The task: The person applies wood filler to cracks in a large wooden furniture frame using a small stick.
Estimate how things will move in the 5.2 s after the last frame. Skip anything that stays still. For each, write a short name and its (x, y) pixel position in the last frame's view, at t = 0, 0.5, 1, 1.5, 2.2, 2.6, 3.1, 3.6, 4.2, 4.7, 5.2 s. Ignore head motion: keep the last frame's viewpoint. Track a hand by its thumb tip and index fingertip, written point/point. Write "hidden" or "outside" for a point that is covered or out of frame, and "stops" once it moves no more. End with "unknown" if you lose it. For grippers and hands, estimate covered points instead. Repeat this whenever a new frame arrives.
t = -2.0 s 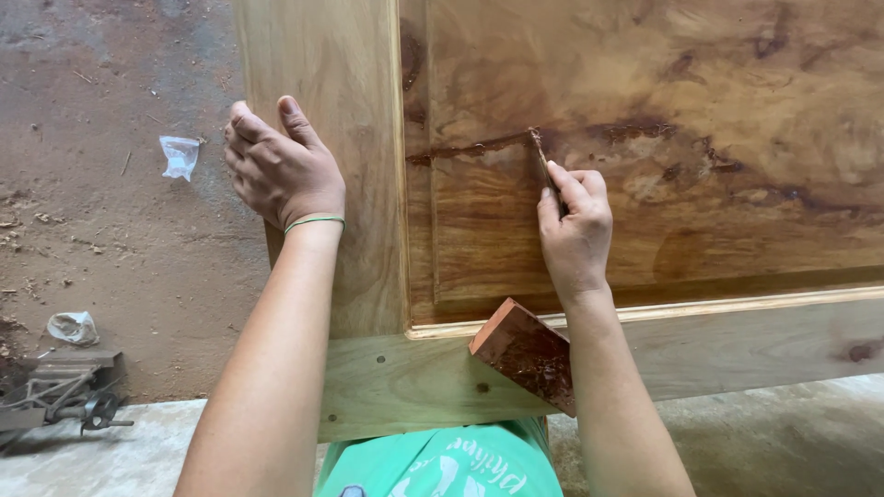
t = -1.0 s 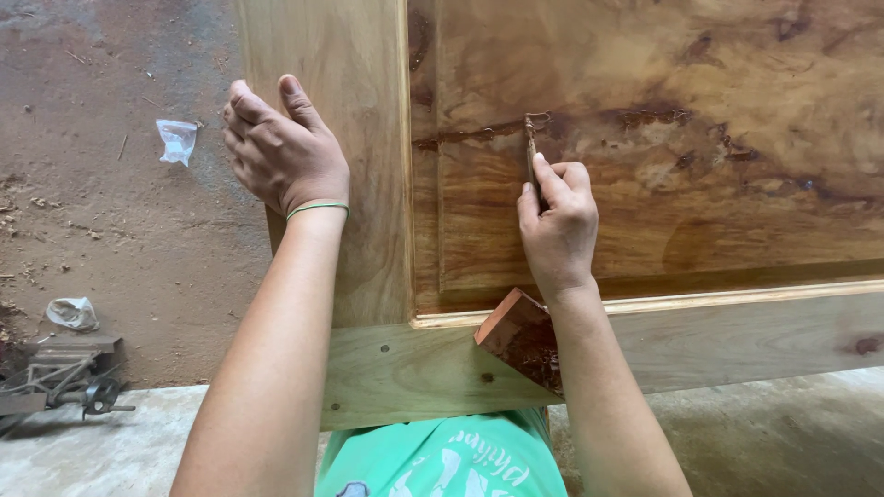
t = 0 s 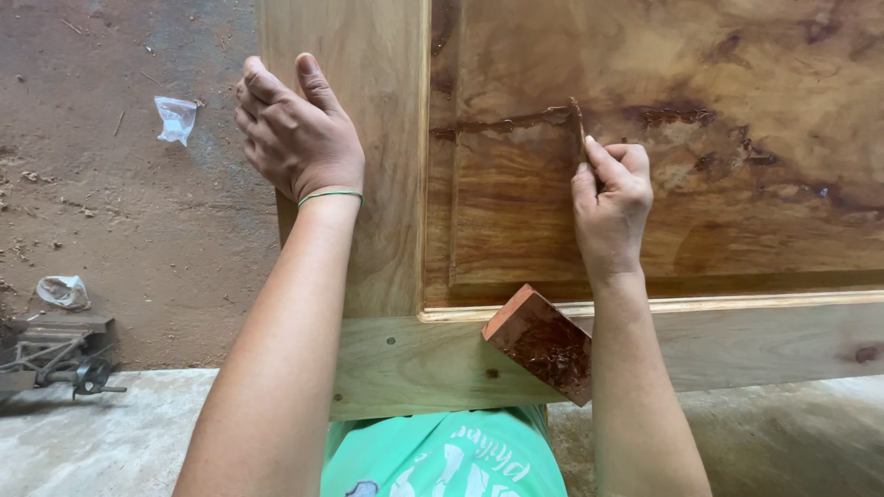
small wooden applicator stick: (580, 135) (569, 137) (563, 138) (555, 144) (528, 151) (537, 150) (533, 149) (518, 157) (544, 158) (526, 160) (520, 164)
right hand: (581, 162)/(586, 137) (570, 165)/(575, 138) (568, 170)/(571, 140) (561, 176)/(560, 147) (537, 180)/(535, 153) (547, 180)/(545, 153) (527, 189)/(536, 156) (508, 188)/(517, 159) (537, 186)/(547, 158) (513, 192)/(523, 170) (515, 193)/(523, 165)

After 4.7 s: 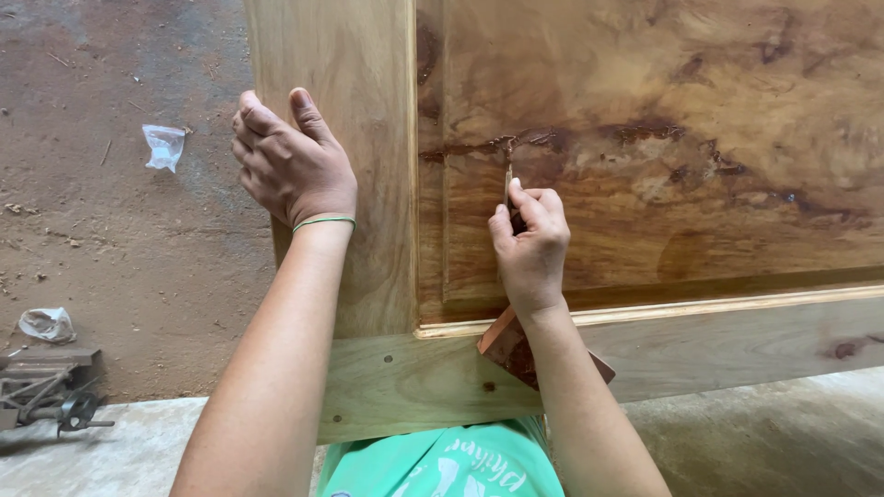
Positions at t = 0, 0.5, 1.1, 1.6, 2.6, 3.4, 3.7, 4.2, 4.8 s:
small wooden applicator stick: (508, 175) (503, 180) (509, 171) (525, 173) (521, 169) (525, 167) (515, 169) (496, 172) (478, 181)
right hand: (498, 206)/(507, 185) (500, 207)/(506, 181) (506, 198)/(511, 171) (523, 202)/(529, 178) (514, 203)/(522, 178) (522, 197)/(528, 171) (510, 200)/(517, 174) (491, 203)/(497, 182) (477, 210)/(481, 186)

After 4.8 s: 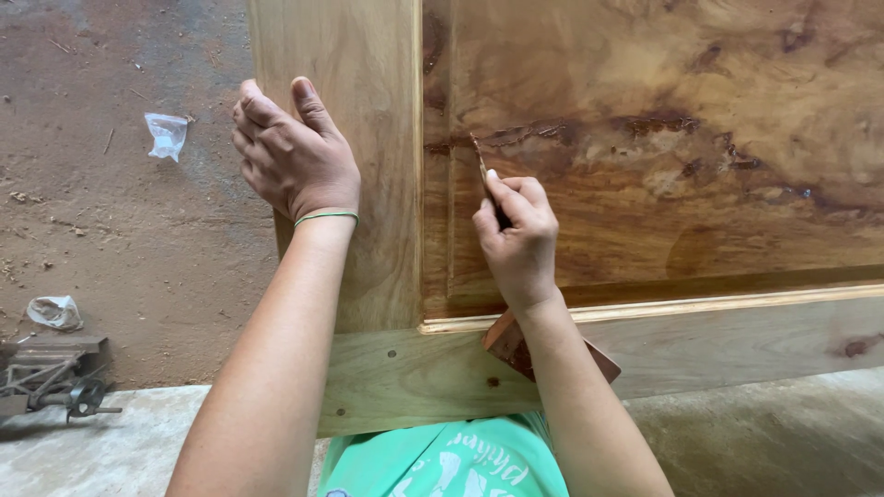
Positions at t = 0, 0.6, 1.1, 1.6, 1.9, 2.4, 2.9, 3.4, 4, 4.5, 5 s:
small wooden applicator stick: (483, 170) (474, 170) (521, 157) (526, 164) (524, 171) (488, 174) (511, 170) (495, 177) (527, 162) (519, 163) (543, 159)
right hand: (482, 200)/(487, 175) (474, 198)/(478, 173) (519, 186)/(527, 159) (524, 194)/(528, 170) (522, 197)/(527, 175) (487, 205)/(489, 181) (507, 202)/(516, 173) (501, 209)/(501, 183) (522, 190)/(526, 168) (521, 190)/(524, 166) (543, 188)/(547, 162)

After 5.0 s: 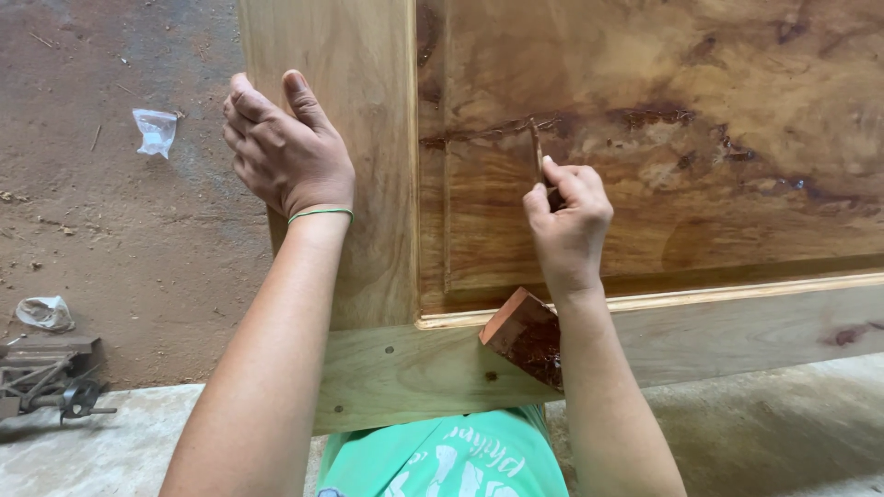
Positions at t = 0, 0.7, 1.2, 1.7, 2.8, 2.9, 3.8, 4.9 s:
small wooden applicator stick: (539, 156) (565, 150) (548, 156) (525, 160) (572, 150) stops
right hand: (539, 185)/(543, 159) (566, 175)/(570, 154) (546, 182)/(551, 162) (521, 186)/(525, 164) (572, 184)/(579, 155) (574, 188)/(578, 157) (565, 178)/(574, 149) (566, 178)/(573, 154)

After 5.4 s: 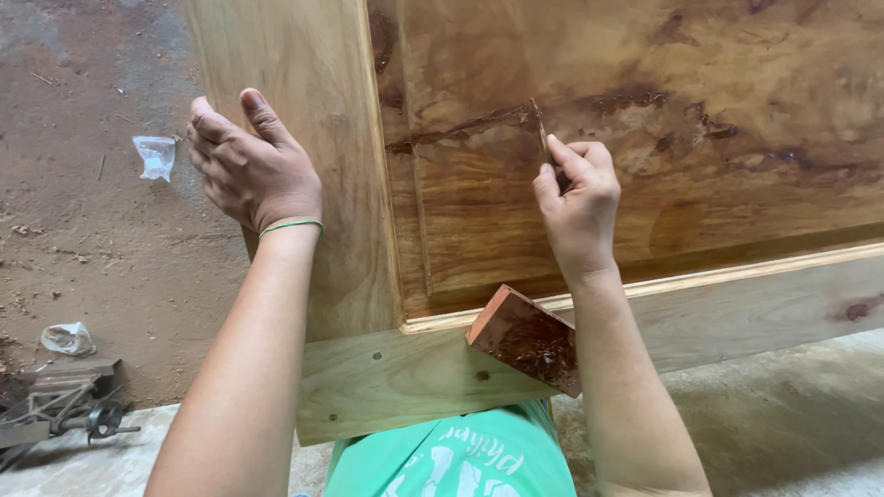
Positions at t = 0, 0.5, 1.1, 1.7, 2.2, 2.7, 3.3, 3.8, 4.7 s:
small wooden applicator stick: (543, 135) (541, 137) (539, 136) (546, 128) (535, 143) (555, 142) (548, 140) (573, 155) (657, 393)
left hand: (250, 92)/(197, 102) (251, 91)/(198, 100) (251, 91)/(194, 99) (249, 90)/(194, 98) (248, 89)/(192, 98) (248, 88)/(193, 97) (248, 90)/(195, 100) (243, 90)/(188, 101) (225, 108)/(177, 96)
right hand: (543, 166)/(547, 139) (555, 167)/(545, 145) (554, 166)/(542, 148) (555, 160)/(544, 143) (549, 174)/(538, 159) (565, 173)/(557, 157) (561, 164)/(553, 153) (584, 185)/(582, 166) (656, 396)/(678, 363)

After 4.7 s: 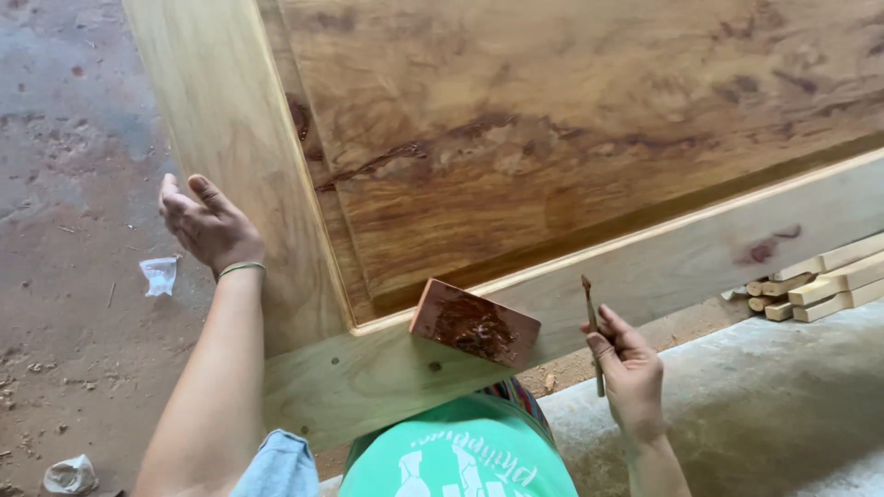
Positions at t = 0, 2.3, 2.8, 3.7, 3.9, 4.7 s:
small wooden applicator stick: (594, 334) (591, 405) (580, 376) (524, 356) (511, 351) (499, 337)
wooden block with brown filler: (475, 324) (475, 324) (475, 324) (475, 324) (475, 324) (442, 318)
right hand: (592, 336)/(604, 304) (596, 402)/(594, 381) (587, 383)/(580, 361) (524, 366)/(521, 352) (517, 362)/(510, 349) (509, 344)/(498, 333)

